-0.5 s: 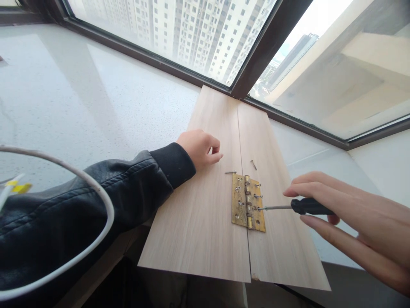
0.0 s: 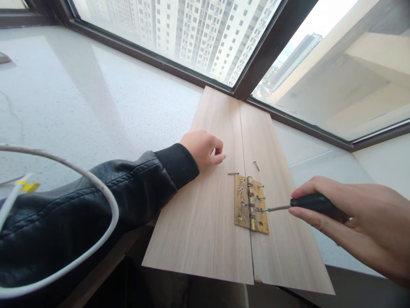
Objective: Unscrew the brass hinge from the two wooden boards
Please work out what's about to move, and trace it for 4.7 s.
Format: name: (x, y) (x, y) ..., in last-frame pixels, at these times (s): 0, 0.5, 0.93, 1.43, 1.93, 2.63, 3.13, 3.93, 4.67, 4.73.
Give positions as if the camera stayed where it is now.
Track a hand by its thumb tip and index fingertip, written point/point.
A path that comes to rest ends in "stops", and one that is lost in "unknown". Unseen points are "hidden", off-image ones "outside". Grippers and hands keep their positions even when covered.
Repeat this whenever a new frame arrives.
black-handled screwdriver: (305, 204) (302, 206) (303, 203) (304, 203) (306, 204) (304, 205) (302, 199) (303, 190) (302, 175) (303, 175)
silver screw: (260, 210) (261, 209) (261, 209) (261, 210) (261, 211) (260, 209) (259, 205) (260, 200) (258, 191) (259, 191)
left hand: (223, 156)/(215, 158) (223, 155)/(215, 158) (223, 155)/(215, 158) (223, 155)/(216, 158) (223, 155)/(215, 158) (231, 169)/(235, 171) (231, 166)/(223, 171) (232, 177)/(234, 178) (237, 190)/(237, 199) (237, 190)/(237, 199)
right hand: (294, 209)/(297, 202) (295, 215)/(305, 213) (293, 208)/(316, 208) unknown

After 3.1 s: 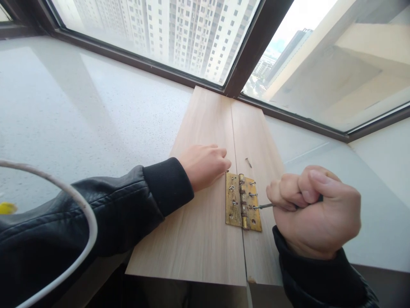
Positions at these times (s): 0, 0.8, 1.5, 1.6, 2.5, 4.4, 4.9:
black-handled screwdriver: (291, 201) (292, 191) (289, 176) (289, 176) hidden (270, 202) (268, 197)
silver screw: (252, 207) (253, 202) (251, 192) (251, 192) (252, 195) stops
left hand: (222, 168)/(215, 173) (223, 180)/(226, 180) (228, 194)/(228, 202) (228, 193)/(228, 203) (236, 201)/(238, 204) (230, 181)/(240, 185) (230, 181)/(240, 186)
right hand: (303, 171)/(317, 202) (319, 165)/(300, 179) (304, 155)/(289, 159) (306, 155)/(290, 159) unknown

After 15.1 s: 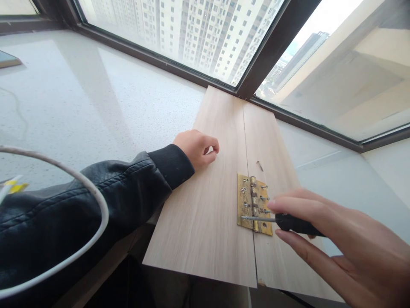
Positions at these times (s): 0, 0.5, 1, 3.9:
right hand: (278, 230)/(264, 208) (278, 232)/(268, 211) (280, 231)/(274, 218) unknown

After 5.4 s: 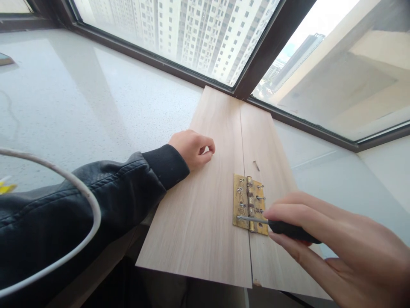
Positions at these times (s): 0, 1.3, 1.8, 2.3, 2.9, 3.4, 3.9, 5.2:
black-handled screwdriver: (281, 227) (281, 235) (281, 224) (336, 166) (287, 169) (303, 234) (301, 232) (295, 238)
silver screw: (256, 165) (256, 165) (256, 165) (256, 165) (260, 196) (264, 227) stops
right hand: (277, 234)/(264, 220) (283, 240)/(255, 218) (272, 226)/(271, 219) (322, 164)/(312, 163) (266, 168)/(270, 174) (271, 227)/(266, 233) (273, 227)/(263, 226) (270, 229)/(274, 235)

